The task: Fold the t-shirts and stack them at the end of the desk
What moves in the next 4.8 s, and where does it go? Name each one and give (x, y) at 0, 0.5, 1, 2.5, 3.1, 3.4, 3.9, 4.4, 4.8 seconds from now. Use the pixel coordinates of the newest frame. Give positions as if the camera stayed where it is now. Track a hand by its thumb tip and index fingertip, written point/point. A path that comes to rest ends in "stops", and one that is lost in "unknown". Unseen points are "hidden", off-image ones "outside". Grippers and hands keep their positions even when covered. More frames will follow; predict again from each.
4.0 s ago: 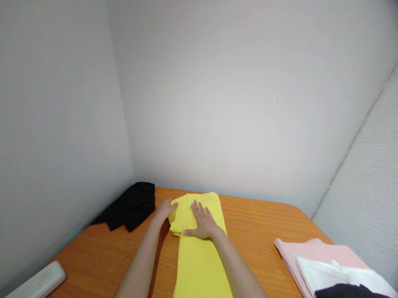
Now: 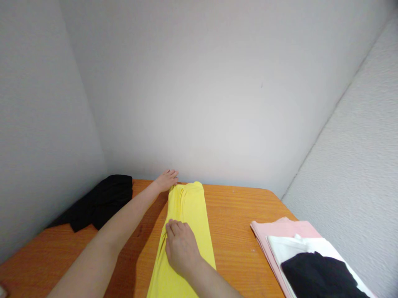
yellow t-shirt: (198, 230) (197, 229) (192, 235) (192, 235) (187, 239) (187, 247) (188, 258) outside outside
left hand: (176, 184)/(176, 184) (182, 190)/(182, 192) (180, 206)/(185, 196) outside outside outside outside unknown
right hand: (167, 241)/(166, 226) (167, 240)/(166, 222) (164, 245)/(165, 224) outside outside outside outside unknown

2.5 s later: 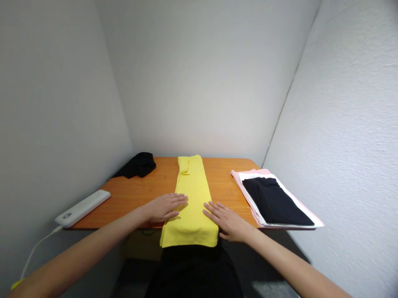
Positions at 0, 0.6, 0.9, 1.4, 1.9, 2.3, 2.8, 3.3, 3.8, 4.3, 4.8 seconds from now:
yellow t-shirt: (193, 195) (193, 192) (192, 194) (193, 193) (195, 211) (196, 222) (194, 191) (193, 199) (194, 200) (194, 201) (192, 198)
left hand: (178, 215)/(189, 205) (166, 226)/(184, 221) (169, 228)/(181, 223) (169, 232)/(174, 229) (161, 273)/(167, 264) (152, 276)/(160, 262) (178, 171)/(173, 169) (168, 207)/(166, 216) (175, 221)/(171, 223) (171, 225)/(168, 225) (190, 188)/(188, 180)
right hand: (222, 236)/(204, 213) (218, 231)/(205, 214) (219, 234)/(207, 222) (222, 234)/(209, 224) (242, 285)/(228, 270) (258, 274)/(242, 260) unknown

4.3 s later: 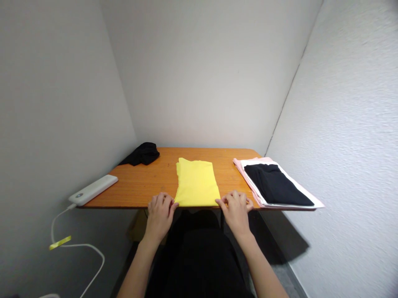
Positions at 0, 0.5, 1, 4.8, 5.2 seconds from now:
yellow t-shirt: (197, 183) (274, 177) stops
black t-shirt with white logo: (142, 154) (142, 154) (142, 154) (146, 151) (187, 152)
left hand: (176, 203)/(173, 204) (193, 174)/(192, 167) (191, 176)/(189, 167) (172, 157)/(171, 158) (189, 143)/(189, 148)
right hand: (221, 196)/(224, 201) (192, 190)/(194, 177) (191, 190)/(193, 177) unknown

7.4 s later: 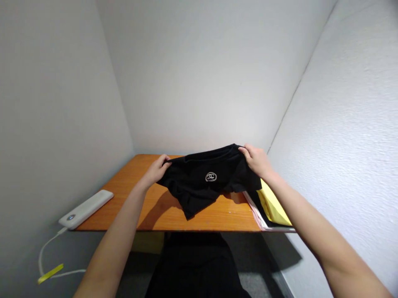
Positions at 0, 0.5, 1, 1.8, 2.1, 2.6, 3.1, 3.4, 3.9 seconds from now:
black t-shirt with white logo: (205, 180) (205, 209) (201, 195) (187, 194) (187, 194) (187, 194) (187, 194) (187, 194) (191, 195)
left hand: (171, 164)/(169, 166) (154, 197)/(152, 201) (161, 146)/(160, 145) (173, 172)/(172, 166) (173, 172)/(172, 166) (174, 172)/(175, 166) (166, 190)/(168, 182) (157, 220)/(158, 213) (153, 220)/(155, 216)
right hand: (239, 150)/(242, 156) (268, 216)/(268, 214) (223, 148)/(224, 148) (201, 170)/(205, 165) (201, 170)/(206, 165) (204, 172)/(208, 167) (219, 194)/(218, 186) (232, 219)/(230, 212) (234, 215)/(231, 214)

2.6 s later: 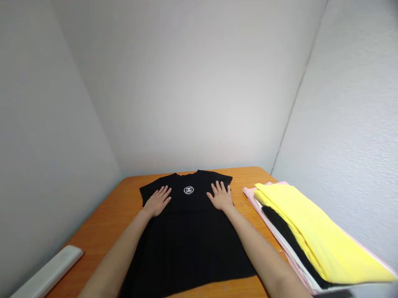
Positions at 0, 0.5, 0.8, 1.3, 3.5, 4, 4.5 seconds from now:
left hand: (170, 197)/(171, 188) (159, 236)/(162, 219) (146, 297)/(149, 278) (139, 297)/(143, 285) unknown
right hand: (208, 192)/(213, 183) (236, 235)/(232, 221) (261, 274)/(254, 258) (264, 266)/(257, 262) (173, 191)/(174, 187) (204, 187)/(207, 179) (205, 185)/(208, 178)

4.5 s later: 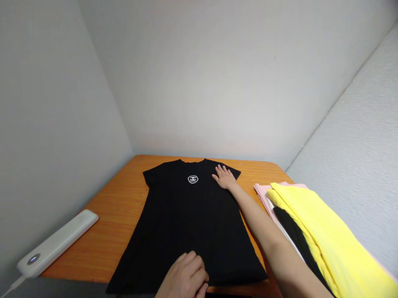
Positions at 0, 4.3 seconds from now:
right hand: (213, 175)/(217, 168) (189, 180)/(195, 171)

